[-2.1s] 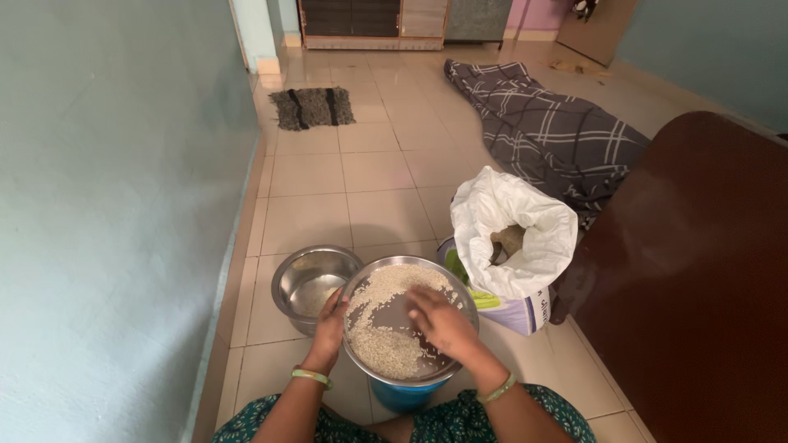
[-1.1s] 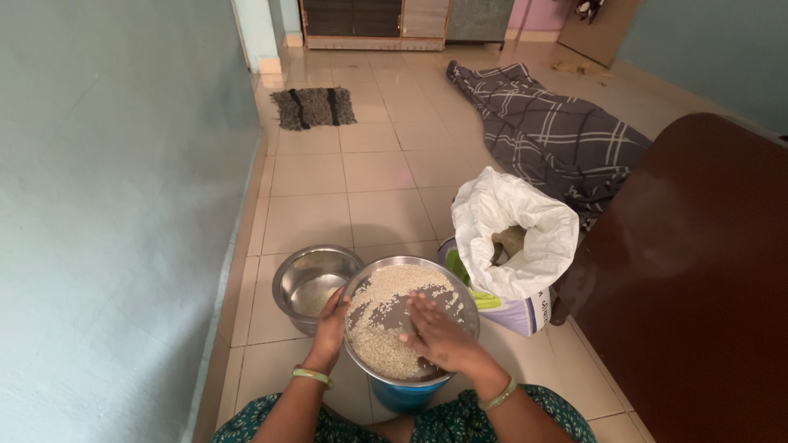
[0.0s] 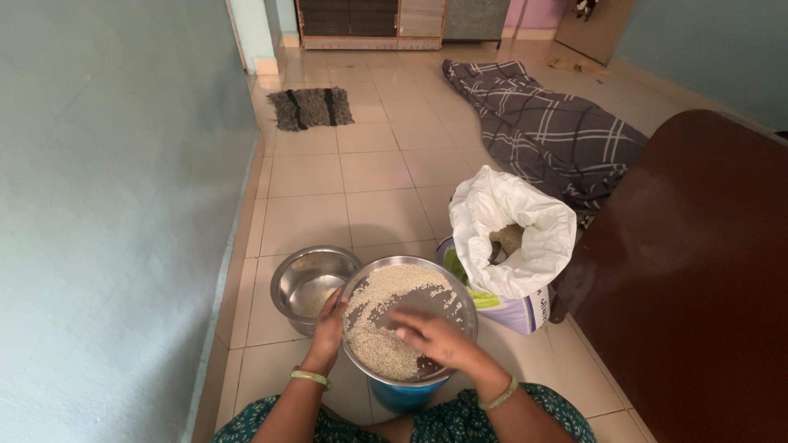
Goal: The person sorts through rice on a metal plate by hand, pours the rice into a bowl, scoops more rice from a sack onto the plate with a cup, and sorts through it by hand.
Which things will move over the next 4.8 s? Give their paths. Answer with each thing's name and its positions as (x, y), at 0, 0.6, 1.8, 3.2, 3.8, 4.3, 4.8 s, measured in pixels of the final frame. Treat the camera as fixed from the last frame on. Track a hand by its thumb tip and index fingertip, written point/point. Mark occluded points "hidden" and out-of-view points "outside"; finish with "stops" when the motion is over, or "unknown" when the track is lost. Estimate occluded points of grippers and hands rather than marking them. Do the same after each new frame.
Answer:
right hand: (399, 335)/(391, 314) (450, 310)/(438, 286) (439, 333)/(409, 311) (433, 300)/(433, 272) (435, 325)/(413, 310) (423, 339)/(410, 333) (440, 324)/(419, 301)

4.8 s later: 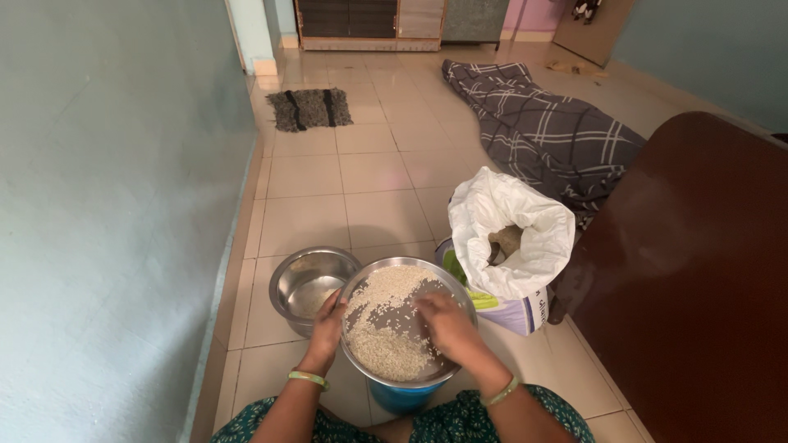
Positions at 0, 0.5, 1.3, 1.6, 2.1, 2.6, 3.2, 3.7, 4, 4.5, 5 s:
right hand: (438, 324)/(417, 302) (434, 302)/(427, 284) (422, 312)/(411, 299) (418, 311)/(407, 290) (421, 316)/(406, 297) (419, 337)/(381, 325) (427, 308)/(418, 285) (411, 317)/(396, 302) (423, 310)/(415, 282) (414, 338)/(382, 329) (405, 327)/(423, 292)

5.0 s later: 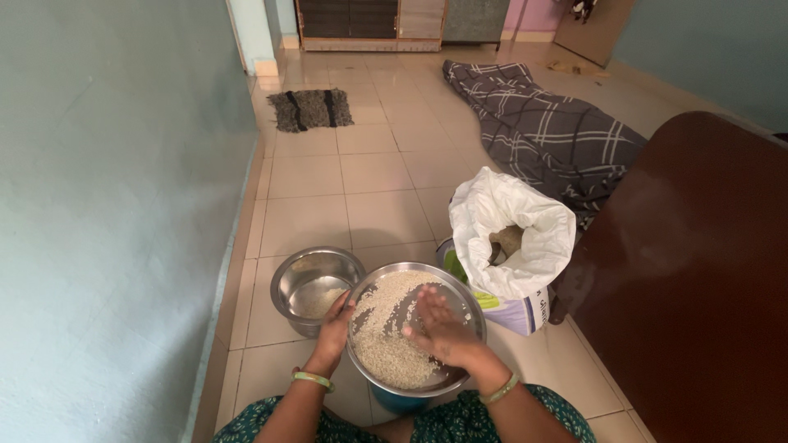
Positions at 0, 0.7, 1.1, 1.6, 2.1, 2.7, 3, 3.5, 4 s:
pile of white rice: (388, 341) (393, 342) (393, 342) (387, 346) (385, 353) (390, 364) (392, 362) (399, 354) (390, 364)
right hand: (408, 328)/(426, 293) (411, 315)/(410, 279) (421, 324)/(391, 313) (412, 333)/(388, 314) (367, 296)/(354, 294) (368, 363)/(364, 355) (410, 344)/(400, 346) (399, 306)/(391, 285) (387, 356)/(367, 354)

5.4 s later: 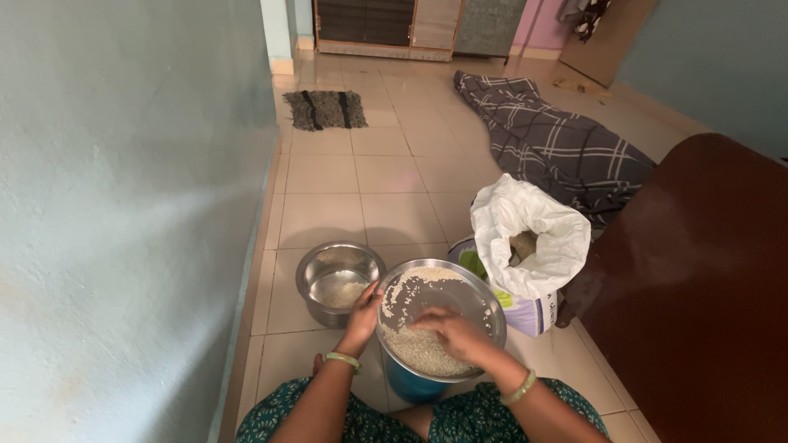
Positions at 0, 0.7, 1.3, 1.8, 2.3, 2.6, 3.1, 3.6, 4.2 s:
round steel plate: (440, 320) (439, 318) (439, 319) (439, 319) (438, 319) (429, 313) (431, 296) (432, 293) (418, 292)
pile of white rice: (426, 347) (433, 343) (431, 345) (431, 343) (431, 339) (425, 331) (429, 310) (430, 306) (424, 304)
left hand: (380, 290)/(382, 281) (380, 290)/(381, 280) (381, 289)/(383, 279) (381, 290)/(383, 279) (380, 292)/(383, 282) (369, 289)/(368, 278) (368, 288)/(369, 285) (373, 295)/(367, 285) (354, 287)/(349, 281)
right hand: (438, 337)/(410, 328) (441, 308)/(445, 281) (406, 291)/(407, 269) (433, 311)/(432, 315) (478, 306)/(466, 287) (486, 304)/(488, 285) (495, 292)/(490, 286) (499, 283)/(484, 280) (484, 286)/(480, 279)

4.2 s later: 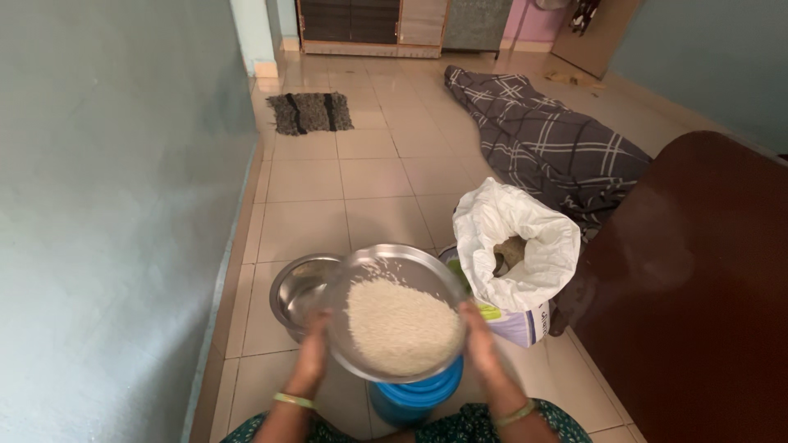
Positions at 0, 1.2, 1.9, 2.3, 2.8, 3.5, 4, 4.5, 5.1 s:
round steel plate: (395, 313) (372, 308) (382, 306) (378, 306) (394, 303) (371, 304) (377, 305) (386, 304) (376, 305)
pile of white rice: (401, 325) (383, 319) (382, 318) (394, 317) (408, 317) (381, 320) (379, 321) (399, 319) (385, 319)
left hand: (324, 311)/(322, 301) (304, 313)/(301, 304) (313, 309)/(321, 303) (311, 313)/(307, 299) (325, 309)/(330, 299) (302, 313)/(307, 302) (309, 314)/(311, 306) (321, 312)/(322, 301) (314, 314)/(312, 303)
right hand: (465, 304)/(462, 295) (445, 315)/(441, 299) (454, 309)/(455, 297) (447, 313)/(449, 297) (463, 304)/(461, 287) (440, 312)/(441, 295) (443, 310)/(449, 293) (455, 307)/(452, 291) (444, 312)/(442, 297)

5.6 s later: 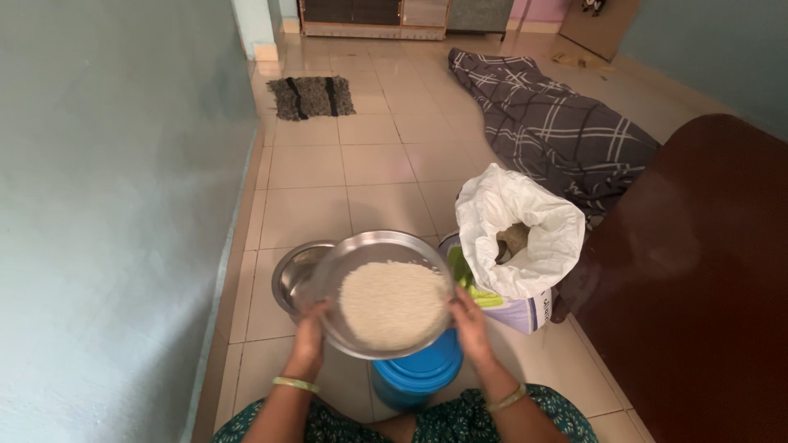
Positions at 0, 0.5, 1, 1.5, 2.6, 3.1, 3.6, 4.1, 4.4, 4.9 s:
round steel plate: (383, 294) (402, 300) (400, 307) (400, 307) (399, 312) (400, 309) (400, 313) (401, 316) (400, 305) (402, 303)
pile of white rice: (393, 304) (398, 311) (398, 328) (398, 334) (398, 342) (400, 341) (400, 347) (401, 350) (400, 344) (401, 341)
left hand: (328, 301)/(326, 292) (342, 305)/(338, 289) (325, 309)/(351, 297) (325, 308)/(350, 300) (327, 314)/(349, 306) (328, 312)/(348, 305) (326, 316)/(347, 307) (326, 318)/(348, 310) (328, 313)/(344, 304) (329, 310)/(348, 301)
right hand: (450, 301)/(450, 284) (477, 290)/(465, 283) (474, 295)/(465, 285) (473, 295)/(471, 288) (473, 301)/(464, 292) (474, 299)/(470, 292) (471, 303)/(469, 294) (473, 306)/(468, 298) (475, 299)/(477, 292) (474, 296)/(469, 285)

